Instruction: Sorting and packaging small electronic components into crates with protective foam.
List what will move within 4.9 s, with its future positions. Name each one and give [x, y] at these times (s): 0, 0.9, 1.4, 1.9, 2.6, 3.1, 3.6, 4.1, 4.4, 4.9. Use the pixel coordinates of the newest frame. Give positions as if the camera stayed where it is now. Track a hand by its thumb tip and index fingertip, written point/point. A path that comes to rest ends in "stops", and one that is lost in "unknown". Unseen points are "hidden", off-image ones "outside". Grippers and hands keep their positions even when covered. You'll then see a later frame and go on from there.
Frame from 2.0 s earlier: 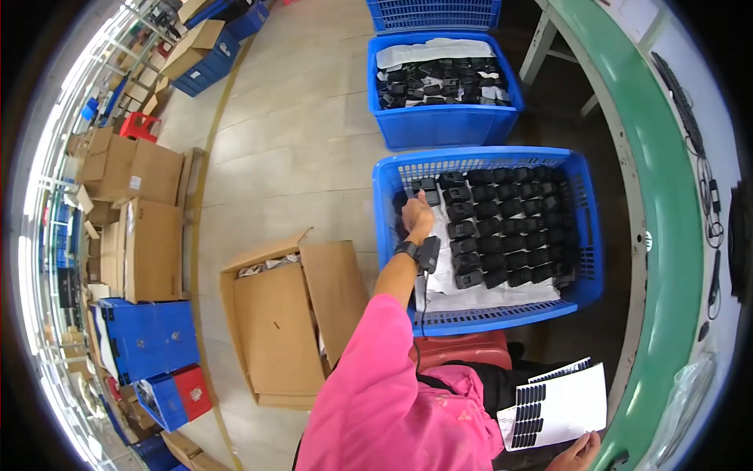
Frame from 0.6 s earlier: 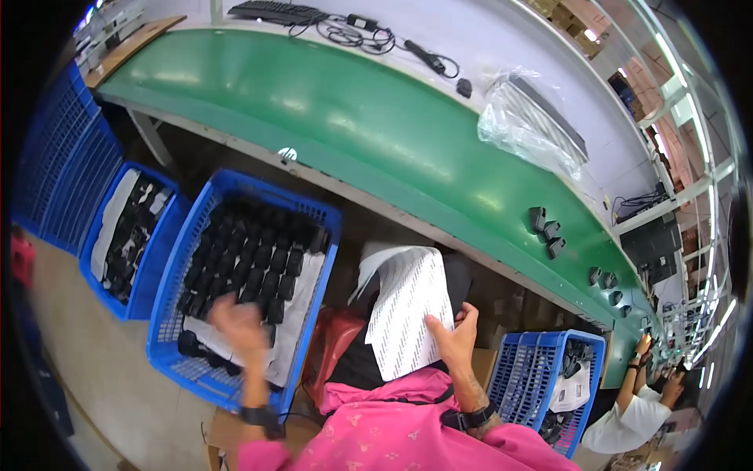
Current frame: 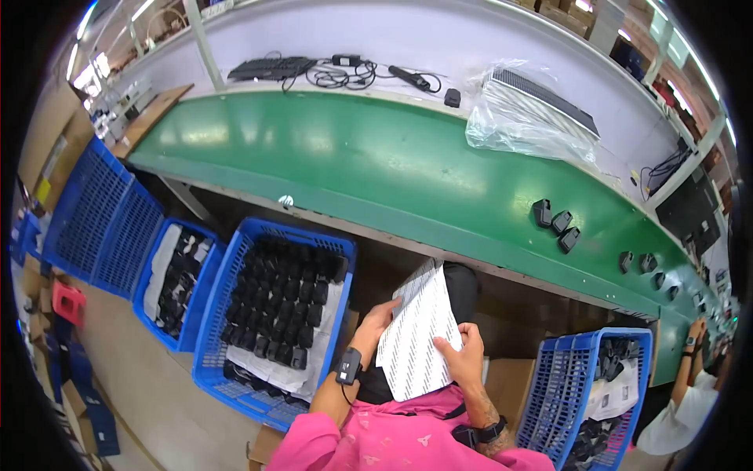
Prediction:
white label sheets with black stickers: [419, 332] [443, 316] [455, 231] [458, 191] [452, 193] [419, 209] stops
left hand: [402, 297]/[414, 302] [380, 353]/[380, 332] [388, 323]/[387, 322] outside [361, 458]/[363, 459] [367, 449]/[364, 446] [392, 433]/[387, 434] outside outside [310, 462]/[311, 465]
right hand: [440, 339]/[457, 331] [471, 351]/[455, 327] unknown

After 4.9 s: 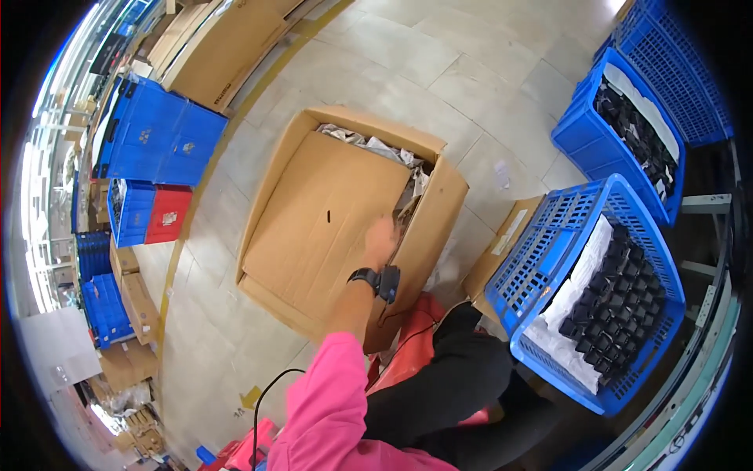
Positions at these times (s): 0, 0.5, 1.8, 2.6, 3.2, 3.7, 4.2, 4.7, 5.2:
cardboard sheet with black mark: [326, 221] [325, 222] [270, 201] [387, 349] [387, 349] [387, 349] [343, 205] [363, 160] [336, 171]
plain cardboard sheet: hidden hidden [283, 197] hidden hidden hidden hidden [369, 229] [337, 195]
crumpled newspaper sheet: hidden hidden [339, 181] [385, 152] [297, 155] [279, 188] [283, 193] stops
left hand: [402, 228]/[395, 224] [402, 229]/[399, 224] [361, 209]/[363, 200] [376, 151]/[367, 99] [282, 150]/[292, 128] [255, 186]/[242, 161] [365, 248]/[358, 217] [314, 231]/[318, 199] [311, 250]/[307, 210]
right hand: outside outside outside outside [542, 450]/[549, 445] [485, 415]/[494, 404] [444, 333]/[449, 324] [376, 231]/[383, 238] [359, 220]/[355, 217]

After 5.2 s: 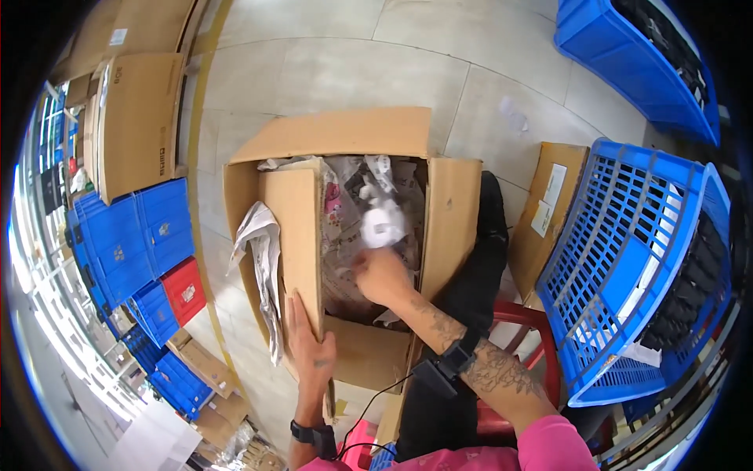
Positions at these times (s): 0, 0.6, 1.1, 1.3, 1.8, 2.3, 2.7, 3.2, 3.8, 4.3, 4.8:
cardboard sheet with black mark: [296, 253] [263, 265] [281, 253] [273, 258] [265, 280] [308, 252] [385, 324] stops
plain cardboard sheet: [320, 253] [275, 265] [300, 252] [298, 250] [302, 258] hidden hidden hidden hidden hidden hidden
long folded newspaper strip: hidden [378, 223] [378, 223] [364, 241] [342, 226] [475, 260] [654, 405] [683, 356] [663, 338] [639, 257] [645, 262]
left hand: [323, 335]/[294, 295] [287, 347]/[263, 306] [295, 344]/[268, 302] [298, 342]/[271, 301] [306, 335]/[275, 296] [343, 310]/[305, 279] [520, 364]/[520, 333] [669, 313]/[649, 313] [676, 257]/[665, 249] [633, 188]/[615, 179] [635, 192]/[637, 175]
right hand: [360, 272]/[355, 262] [348, 237]/[351, 232] [395, 279]/[394, 278] [396, 269]/[394, 269] [389, 191]/[392, 180] [529, 281]/[525, 277] [643, 418]/[642, 410] [610, 403]/[618, 386] [616, 385]/[620, 371] [602, 316]/[605, 313] [607, 301]/[618, 275]

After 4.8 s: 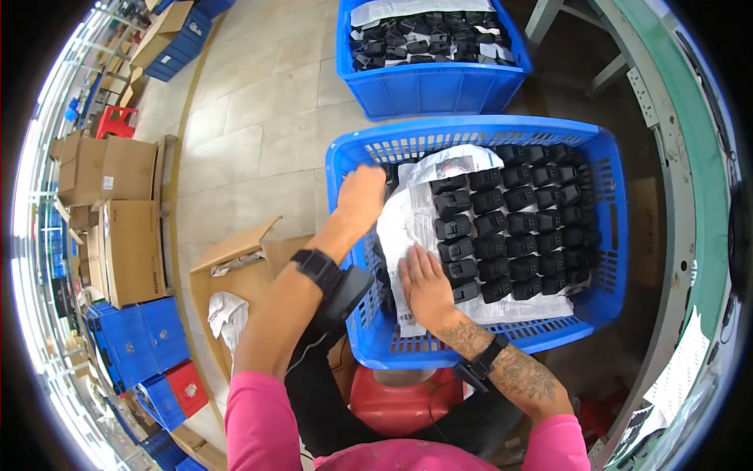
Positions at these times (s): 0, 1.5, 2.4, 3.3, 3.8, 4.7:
long folded newspaper strip: [407, 235] [404, 232] [400, 237] [388, 252] [393, 244] [402, 237]
black power adapter: hidden hidden [359, 284] [400, 354] [347, 392] [358, 400]
black power adapter: hidden hidden hidden hidden [336, 373] [350, 383]
left hand: [374, 197]/[379, 184] [376, 198]/[379, 191] [359, 306]/[355, 270] [399, 370]/[395, 341] [348, 412]/[346, 384] [355, 419]/[357, 391]
right hand: [408, 283]/[406, 259] [416, 291]/[413, 269] [446, 173]/[446, 172] [405, 256]/[404, 234] [395, 210]/[397, 207] [407, 273]/[421, 272]

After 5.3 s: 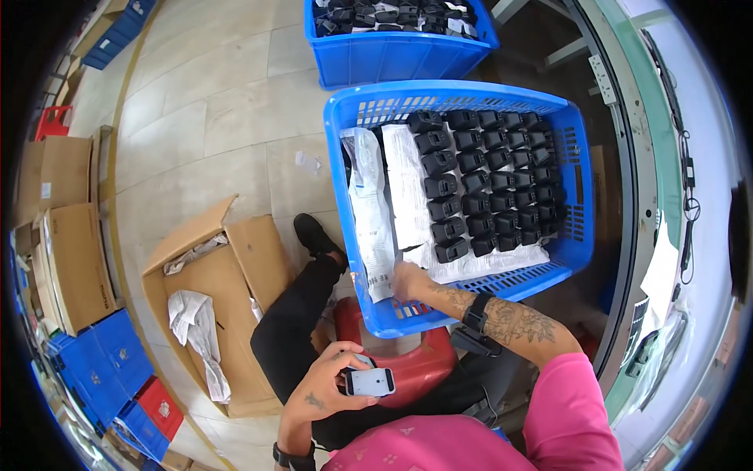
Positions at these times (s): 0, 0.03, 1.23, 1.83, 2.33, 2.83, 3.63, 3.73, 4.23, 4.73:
black power adapter: [369, 382] [368, 381] [360, 374] [356, 368] [360, 359] [409, 274] [370, 269] stops
black power adapter: [359, 364] [357, 363] [351, 353] [348, 348] [336, 354] [387, 373] [366, 355] [370, 355] [392, 254] [365, 237]
left hand: [373, 404]/[368, 373] [372, 404]/[367, 373] [368, 394]/[362, 364] [362, 393]/[357, 359] [347, 364]/[355, 348] [382, 356]/[389, 361] [368, 358]/[367, 345] [368, 356]/[364, 342] [339, 330]/[336, 320] [315, 342]/[314, 338]
right hand: [389, 285]/[396, 284] [391, 286]/[400, 283] [369, 146]/[371, 138] [372, 145]/[371, 140] [375, 261]/[365, 244] [408, 288]/[417, 279] [381, 287]/[388, 286] [388, 297]/[392, 292] [392, 270]/[403, 264] [365, 249]/[376, 252]

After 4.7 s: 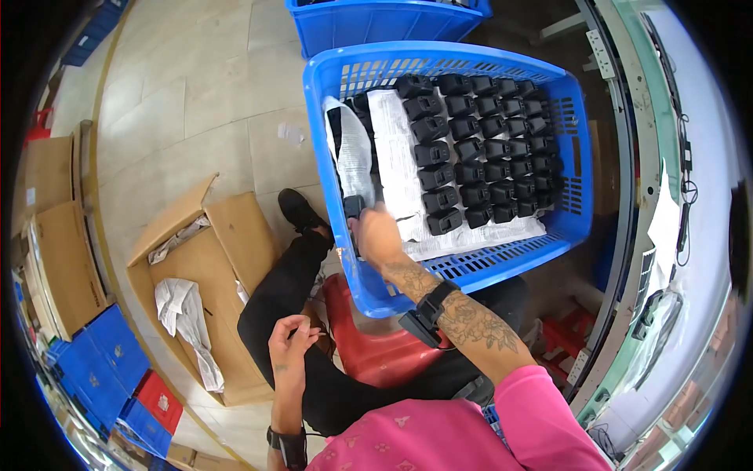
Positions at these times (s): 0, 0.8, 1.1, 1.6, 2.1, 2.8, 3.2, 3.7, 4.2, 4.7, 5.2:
long folded newspaper strip: [355, 171] [355, 171] [355, 171] [355, 171] [355, 171] [355, 171] [345, 151] [330, 160] [338, 160] [349, 159] [349, 159]
black power adapter: [445, 221] [443, 220] [441, 232] [366, 174] [347, 176] stops
black power adapter: [441, 199] [441, 199] [441, 199] [441, 199] [441, 199] [441, 200] [438, 199] [402, 218] [350, 149] [338, 137] [342, 139]
left hand: [305, 324]/[305, 319] [332, 315]/[333, 310] [327, 316]/[328, 313] [317, 321]/[321, 318] [319, 321]/[323, 319] [296, 241]/[294, 231] [339, 121]/[346, 119] [334, 120]/[332, 123] [348, 118]/[348, 107] [233, 258]/[224, 245] [260, 299]/[252, 292]
right hand: [354, 221]/[366, 224] [439, 213]/[440, 227] [442, 226]/[438, 237] [361, 188]/[382, 177] [347, 181]/[364, 179] [452, 202]/[453, 223] [428, 193]/[428, 213] [404, 234]/[413, 223] [350, 159]/[364, 167] [335, 156]/[355, 156] [433, 175]/[448, 196]

